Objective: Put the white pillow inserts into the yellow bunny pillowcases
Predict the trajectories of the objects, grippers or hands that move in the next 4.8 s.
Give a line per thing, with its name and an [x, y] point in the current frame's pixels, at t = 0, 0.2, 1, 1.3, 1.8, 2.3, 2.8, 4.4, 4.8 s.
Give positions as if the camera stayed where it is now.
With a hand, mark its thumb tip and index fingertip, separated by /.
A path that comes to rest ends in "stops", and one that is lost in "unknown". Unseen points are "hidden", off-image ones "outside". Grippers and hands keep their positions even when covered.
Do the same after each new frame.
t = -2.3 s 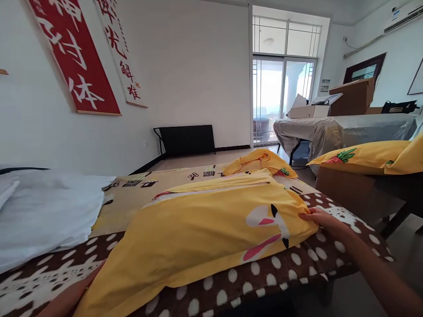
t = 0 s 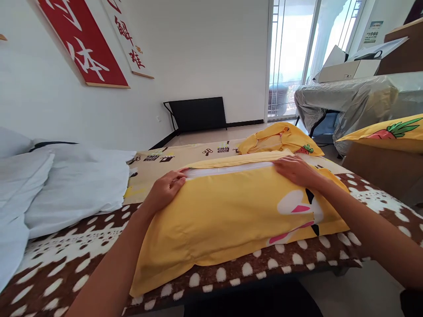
pillow in yellow bunny pillowcase: [233, 211] [232, 209] [231, 197] [230, 199] [228, 202] [229, 186] [237, 184] [205, 146] [229, 157]
left hand: [183, 178]/[185, 177] [178, 183]/[178, 185] [184, 170]/[179, 178] [181, 171]/[177, 179] [182, 173]/[180, 182] [245, 167]/[247, 161] [247, 187]/[252, 172] [108, 130]/[117, 132] [185, 168]/[186, 171]
right hand: [279, 167]/[274, 164] [276, 171]/[278, 169] [275, 155]/[280, 160] [268, 156]/[274, 160] [266, 159]/[275, 166] [215, 166]/[209, 159] [219, 181]/[212, 172] [310, 96]/[308, 113] [279, 151]/[282, 159]

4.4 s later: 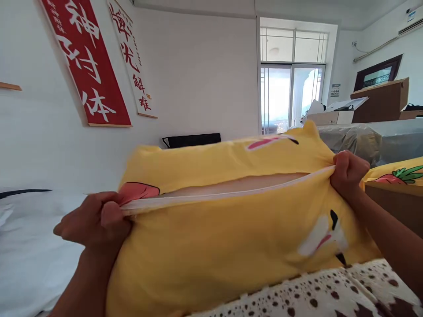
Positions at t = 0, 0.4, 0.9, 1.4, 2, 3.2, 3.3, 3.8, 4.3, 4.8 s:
pillow in yellow bunny pillowcase: [231, 216] [244, 210] [242, 204] [246, 198] [246, 195] [247, 193] [247, 193] [245, 194] [242, 199] [241, 196]
left hand: [111, 203]/[121, 200] [192, 229]/[192, 233] [195, 230]/[192, 236] [188, 236]/[188, 242] [196, 236]/[199, 238] [196, 234]/[199, 233] [197, 232]/[200, 230] [194, 227]/[197, 226] [198, 230]/[201, 233] [212, 221]/[212, 223]
right hand: [338, 154]/[337, 169] [300, 201]/[303, 209] [293, 202]/[295, 204] [209, 235]/[204, 237] [212, 235]/[204, 239] [209, 249]/[201, 245] [208, 249]/[199, 240] [222, 225]/[214, 229] [279, 212]/[275, 217] [303, 209]/[301, 211]

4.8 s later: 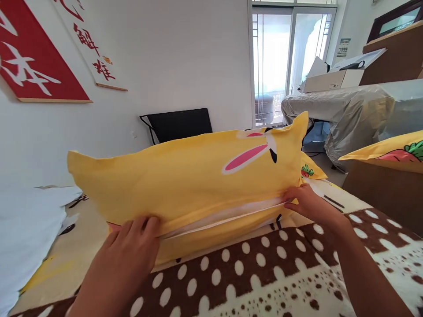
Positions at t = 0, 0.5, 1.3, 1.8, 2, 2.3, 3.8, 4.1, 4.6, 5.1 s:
pillow in yellow bunny pillowcase: [202, 194] [210, 187] [197, 189] stops
left hand: [150, 238]/[155, 237] [232, 187]/[241, 182] [243, 195]/[242, 203] [244, 196]/[243, 204] stops
right hand: [285, 204]/[284, 206] [285, 204]/[281, 206] [292, 194]/[296, 201] [298, 195]/[301, 206] [297, 193]/[301, 206] [297, 193]/[303, 208] [308, 192]/[310, 203] [296, 193]/[303, 203] [289, 199]/[288, 206] [259, 241]/[249, 227]

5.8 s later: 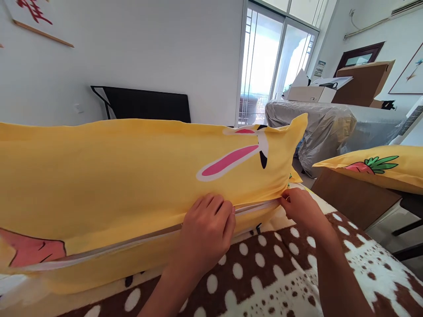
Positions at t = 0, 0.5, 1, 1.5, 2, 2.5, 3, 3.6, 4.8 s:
left hand: [232, 208]/[229, 220] [231, 208]/[228, 219] [228, 206]/[225, 217] [233, 217]/[239, 213] [290, 206]/[300, 214] [285, 204]/[285, 205] [284, 207]/[284, 208] [282, 207]/[282, 207] [266, 208]/[267, 213]
right hand: [282, 198]/[284, 209] [283, 197]/[287, 211] [284, 197]/[291, 212] [285, 199]/[294, 216] [289, 200]/[296, 215] [288, 208]/[289, 220] [291, 206]/[287, 205] [285, 201]/[282, 206] [271, 196]/[273, 198]

